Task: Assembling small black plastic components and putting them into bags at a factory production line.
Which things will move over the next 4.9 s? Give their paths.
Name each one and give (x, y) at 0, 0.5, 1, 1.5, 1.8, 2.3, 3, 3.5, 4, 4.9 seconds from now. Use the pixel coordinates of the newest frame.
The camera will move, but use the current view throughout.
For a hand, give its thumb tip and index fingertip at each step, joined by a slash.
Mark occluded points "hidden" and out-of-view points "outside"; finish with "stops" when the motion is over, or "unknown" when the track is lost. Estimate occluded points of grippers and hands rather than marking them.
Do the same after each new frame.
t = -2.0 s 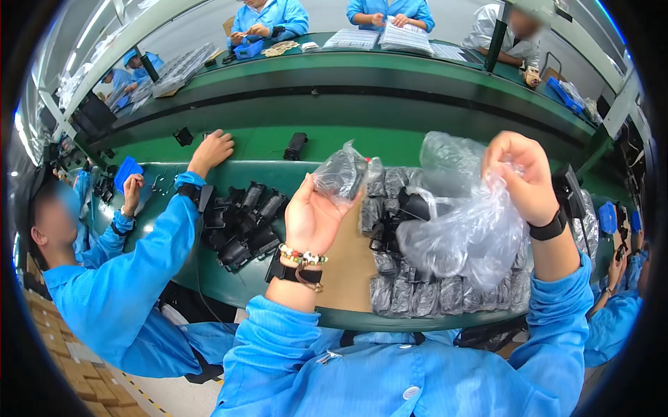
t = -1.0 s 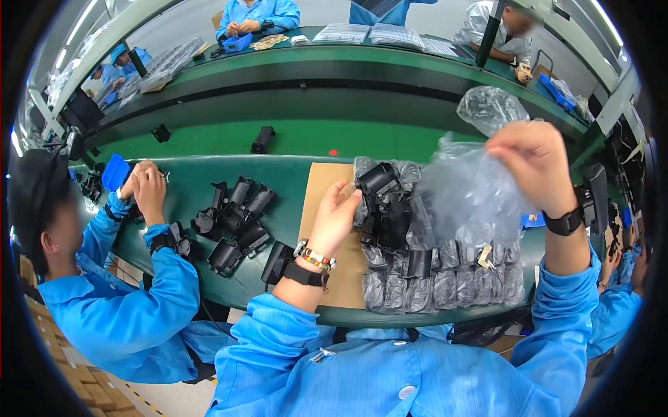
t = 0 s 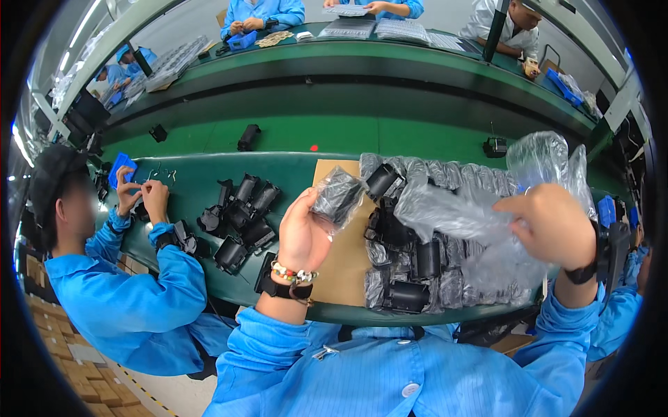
bunch of empty clear plastic bags: (496, 214) (473, 152) (498, 200) (493, 195) (452, 207) (469, 199) (485, 214) (439, 203) (462, 215) (425, 190)
bagged black plastic housing: (337, 196) (398, 210) (459, 214) hidden hidden hidden hidden hidden hidden hidden
bagged black plastic housing: (369, 164) (369, 164) (369, 164) (341, 153) (387, 163) hidden hidden hidden hidden hidden
bagged black plastic housing: (377, 252) (377, 252) (377, 252) (377, 252) (377, 252) (377, 252) (330, 224) (387, 195) hidden hidden
bagged black plastic housing: (374, 289) (374, 289) (374, 289) (374, 289) (374, 289) (374, 289) (374, 289) (374, 288) (375, 288) (361, 200)
left hand: (316, 192)/(334, 184) (358, 196)/(398, 187) (352, 177)/(346, 176) (322, 151)/(338, 143) (346, 152)/(381, 143) (356, 224)/(349, 229) (302, 222)/(325, 207) (347, 187)/(384, 177) (362, 301)/(359, 291) (325, 190)/(358, 176)
right hand: (520, 225)/(504, 206) (444, 246)/(427, 233) (515, 185)/(514, 183) (518, 195)/(521, 196) (455, 190)/(452, 180) (490, 154)/(489, 152) (507, 171)/(509, 172) (431, 217)/(418, 202) (493, 152)/(493, 151) (432, 222)/(403, 201)

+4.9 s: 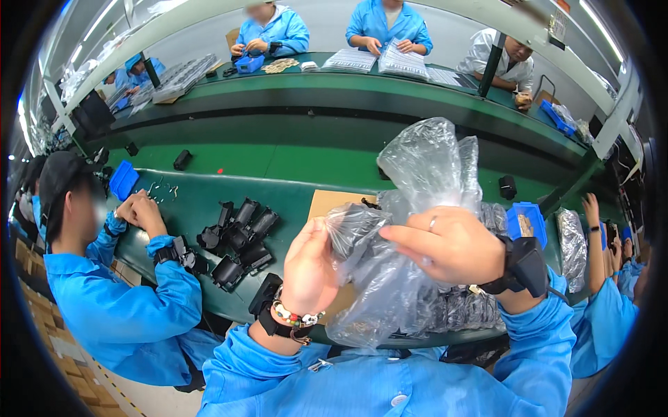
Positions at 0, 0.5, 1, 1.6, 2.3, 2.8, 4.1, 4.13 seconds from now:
bunch of empty clear plastic bags: (412, 224) (422, 227) (446, 245) (486, 221) (510, 225) (506, 256) (580, 201) (581, 209)
black plastic housing: (311, 285) (311, 285) (315, 280) (336, 268) stops
single clear plastic bag: hidden hidden (378, 267) (378, 267) (371, 244) (354, 238) hidden hidden
left hand: (323, 221)/(353, 209) (297, 233)/(313, 223) (320, 280)/(311, 259) (346, 273)/(330, 248) (339, 227)/(345, 223) (316, 205)/(324, 204) (385, 344)/(406, 302) (384, 340)/(402, 304)
right hand: (417, 252)/(392, 233) (427, 227)/(415, 218) (476, 194)/(472, 193) (523, 175)/(520, 169) (562, 198)/(562, 186) (545, 237)/(549, 233) (536, 258)/(532, 252) (536, 263)/(533, 257)

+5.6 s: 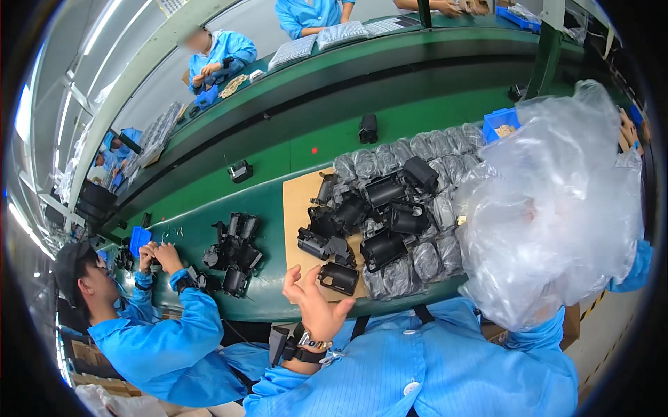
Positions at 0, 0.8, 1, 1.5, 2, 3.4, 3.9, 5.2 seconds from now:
bunch of empty clear plastic bags: (548, 208) (422, 218) (419, 231) (358, 244) (385, 256) (381, 284) (403, 287) (411, 280)
left hand: (355, 298)/(313, 272) (438, 275)/(410, 205) (431, 267)/(412, 209) (345, 208)/(352, 221) (414, 271)/(420, 242) (405, 280)/(381, 283) (412, 273)/(400, 228) (412, 289)/(409, 276)
right hand: (483, 212)/(474, 190) (387, 260)/(382, 235) (389, 265)/(382, 242) (391, 297)/(384, 280) (388, 292)/(380, 281) (399, 248)/(372, 241) (408, 266)/(368, 257) (388, 277)/(404, 279)

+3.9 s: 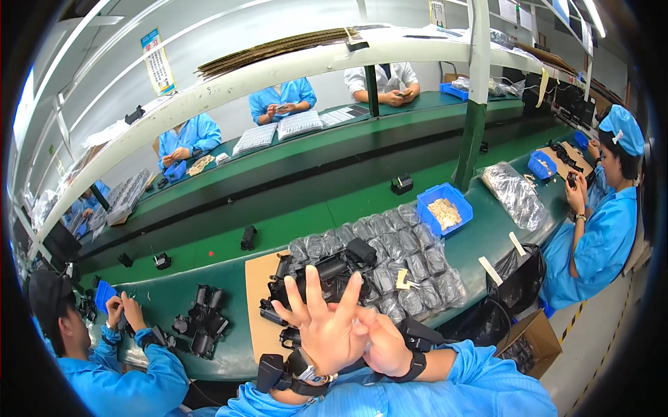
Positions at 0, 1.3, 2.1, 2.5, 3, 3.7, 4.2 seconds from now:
bunch of empty clear plastic bags: (360, 328) (368, 325) (357, 320) (374, 328) (375, 323) (379, 331) (380, 324)
left hand: (366, 315)/(355, 282) (369, 332)/(365, 322) (360, 337)/(352, 316) (372, 341)/(358, 317) (370, 336)/(370, 329) (380, 342)/(369, 327) (364, 349)/(369, 336)
right hand: (362, 311)/(331, 308) (349, 324)/(362, 326) (347, 317)/(367, 323) (356, 301)/(372, 309) (360, 288)/(366, 308) (366, 297)/(390, 309) (368, 295)/(392, 308)

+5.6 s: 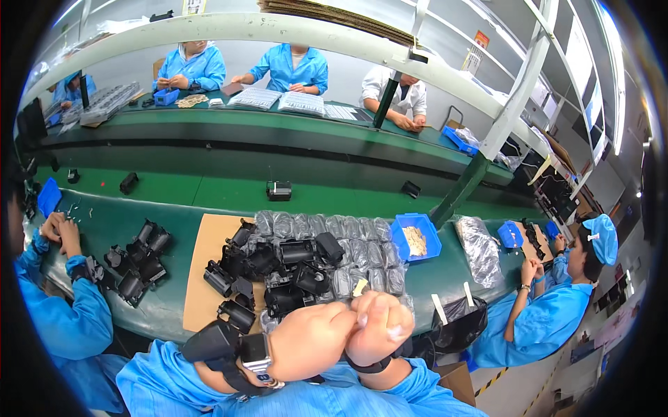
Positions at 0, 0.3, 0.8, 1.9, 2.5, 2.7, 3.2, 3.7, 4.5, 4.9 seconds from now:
bunch of empty clear plastic bags: (362, 321) (360, 332) (325, 327) (263, 333) (287, 350) (302, 349) (307, 322) (309, 317) (314, 308) (306, 322)
left hand: (348, 333)/(349, 326) (351, 344)/(345, 340) (353, 359)/(313, 266) (228, 279)/(252, 314) (307, 347)/(290, 355) (311, 357)/(311, 350) (319, 331)/(320, 324) (308, 297)/(303, 298) (311, 301)/(305, 296) (306, 326)/(299, 316)
right hand: (375, 296)/(381, 323) (374, 319)/(382, 338) (344, 306)/(324, 303) (293, 347)/(289, 324) (320, 352)/(316, 338) (313, 366)/(309, 353) (325, 337)/(312, 327) (314, 314)/(308, 304) (312, 323)/(316, 297) (308, 333)/(308, 322)

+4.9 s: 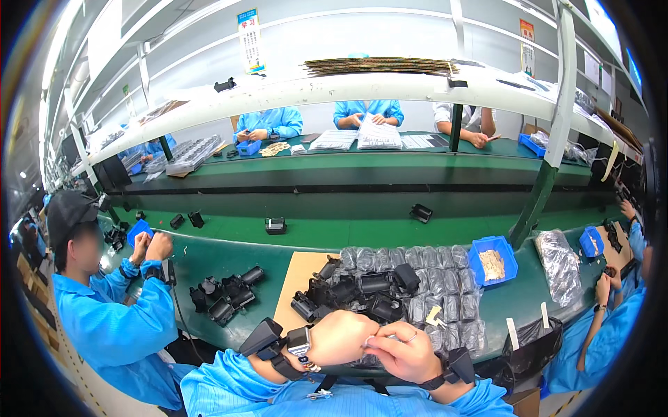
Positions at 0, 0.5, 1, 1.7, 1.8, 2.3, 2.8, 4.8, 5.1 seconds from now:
bunch of empty clear plastic bags: (371, 343) (373, 349) (366, 378) (371, 358) (372, 356) (366, 363) hidden hidden (527, 353)
left hand: (372, 347)/(367, 338) (370, 356)/(377, 343) (369, 371)/(371, 372) (365, 360)/(368, 353) (362, 358)/(368, 350) (367, 361)/(364, 360) (365, 362)/(366, 359) (256, 317)/(255, 313) (255, 317)/(255, 313)
right hand: (369, 353)/(369, 342) (385, 348)/(382, 344) (375, 378)/(364, 363) (375, 350)/(382, 354) (375, 348)/(381, 358) (369, 364)/(371, 354) (377, 355)/(383, 365) (524, 381)/(519, 376) (540, 352)/(538, 344)

